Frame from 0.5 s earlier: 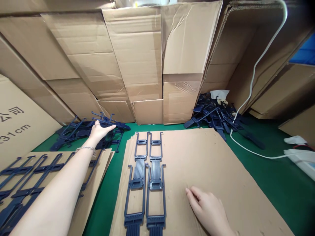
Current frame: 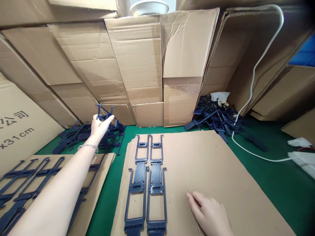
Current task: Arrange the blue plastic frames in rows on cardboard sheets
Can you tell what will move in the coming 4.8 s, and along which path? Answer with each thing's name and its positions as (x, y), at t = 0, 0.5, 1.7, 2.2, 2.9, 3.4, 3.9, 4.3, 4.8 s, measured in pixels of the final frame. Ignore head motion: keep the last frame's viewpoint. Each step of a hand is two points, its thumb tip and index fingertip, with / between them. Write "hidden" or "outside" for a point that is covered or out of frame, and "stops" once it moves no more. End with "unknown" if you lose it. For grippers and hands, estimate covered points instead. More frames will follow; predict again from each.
blue plastic frame: (104, 120) (100, 110) (197, 163) (186, 167) (174, 158) stops
blue plastic frame: (110, 122) (107, 112) hidden hidden (106, 188) (159, 185) (188, 211) (190, 215) (182, 210)
right hand: (190, 194)/(196, 209) (190, 190)/(187, 189) (198, 173)/(203, 160) (185, 170)/(191, 159) (169, 161)/(180, 153) (165, 197)/(169, 160) (191, 233)/(192, 186) (191, 228)/(192, 190) (181, 222)/(181, 185)

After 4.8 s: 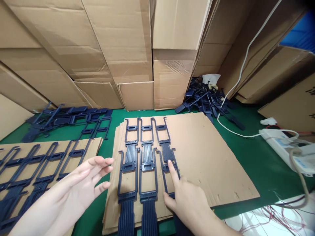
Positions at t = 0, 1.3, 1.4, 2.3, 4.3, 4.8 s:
blue plastic frame: (103, 125) (103, 125) (102, 122) (92, 106) (186, 139) (179, 137)
left hand: (92, 172)/(98, 161) (111, 128)/(103, 125) (109, 128)/(107, 127) (93, 107)/(96, 111) unknown
right hand: (169, 191)/(169, 162) (204, 166)/(210, 152) (202, 165)/(209, 150) (206, 162)/(203, 153) (186, 145)/(188, 135) (177, 140)/(182, 130)

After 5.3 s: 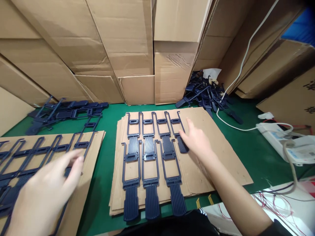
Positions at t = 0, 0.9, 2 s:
blue plastic frame: (92, 121) (92, 122) (107, 114)
left hand: (80, 161)/(83, 151) (97, 125)/(81, 115) (109, 119)/(102, 108)
right hand: (181, 130)/(188, 119) (219, 150)/(220, 142) (217, 152)/(218, 144)

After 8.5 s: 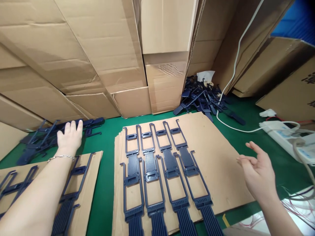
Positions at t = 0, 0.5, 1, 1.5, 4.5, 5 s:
blue plastic frame: hidden hidden hidden hidden (225, 149) (217, 142)
bunch of blue plastic frames: (57, 134) (59, 132) (70, 129) (97, 128) (93, 145) (93, 145)
left hand: (80, 133)/(81, 122) (82, 127)/(78, 122) (95, 123)/(97, 121) (116, 123)/(119, 122) unknown

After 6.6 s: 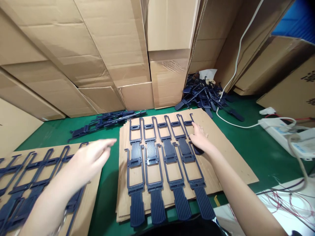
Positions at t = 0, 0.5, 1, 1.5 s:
blue plastic frame: (125, 116) (123, 116) (116, 106) (141, 97)
left hand: (108, 148)/(114, 142) (119, 120)/(118, 120) (108, 112)/(107, 110) (120, 98)/(123, 95)
right hand: (191, 135)/(192, 123) (205, 135)/(211, 123) (213, 141)/(213, 131) (217, 139)/(220, 125)

